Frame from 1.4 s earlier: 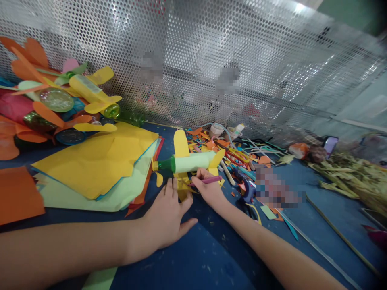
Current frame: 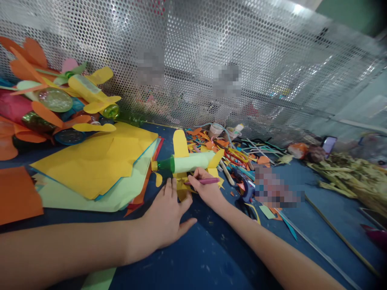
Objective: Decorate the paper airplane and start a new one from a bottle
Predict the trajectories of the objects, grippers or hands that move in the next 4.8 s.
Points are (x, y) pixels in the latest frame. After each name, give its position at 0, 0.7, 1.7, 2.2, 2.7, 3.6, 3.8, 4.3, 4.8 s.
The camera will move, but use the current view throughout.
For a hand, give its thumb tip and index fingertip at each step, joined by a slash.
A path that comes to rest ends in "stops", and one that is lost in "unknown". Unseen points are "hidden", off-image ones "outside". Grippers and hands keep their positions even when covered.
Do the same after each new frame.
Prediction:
purple pen: (206, 181) (241, 180) (227, 164) (240, 152) (238, 156) (232, 160) (239, 165) (241, 178) (237, 179)
left hand: (195, 218)/(188, 196) (194, 217)/(189, 194) (196, 222)/(188, 200) (196, 219)/(185, 195) (197, 219)/(187, 194) (209, 176)/(212, 159) (208, 175)/(212, 158) (210, 179)/(211, 161) (210, 180)/(211, 162)
right hand: (189, 176)/(197, 182) (233, 159)/(228, 165) (216, 162)/(223, 166) (227, 149)/(232, 151) (224, 155)/(232, 150) (219, 158)/(227, 153) (227, 158)/(232, 159) (231, 167)/(232, 173) (225, 169)/(231, 176)

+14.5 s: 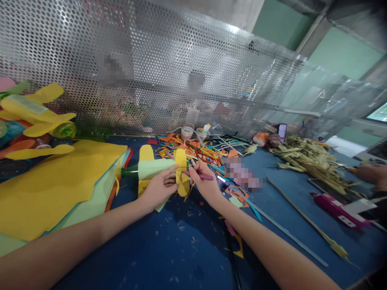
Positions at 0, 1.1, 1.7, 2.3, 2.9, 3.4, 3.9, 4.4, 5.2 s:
right hand: (190, 168)/(195, 175) (190, 169)/(195, 176) (191, 168)/(197, 176) (189, 170)/(194, 177) (189, 171)/(194, 177) (189, 170)/(194, 177) (189, 171)/(194, 177) (189, 171)/(193, 177) (195, 165)/(202, 175)

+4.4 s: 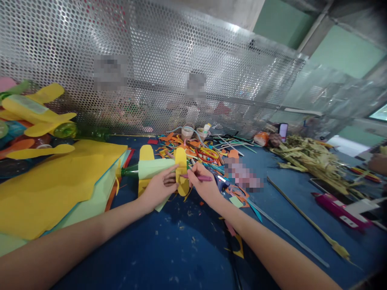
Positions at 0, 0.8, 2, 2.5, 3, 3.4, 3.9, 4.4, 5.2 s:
right hand: (189, 171)/(193, 177) (195, 165)/(203, 175) (190, 169)/(195, 176) (190, 169)/(195, 176) (191, 169)/(197, 175) (191, 169)/(197, 176) (191, 169)/(196, 175) stops

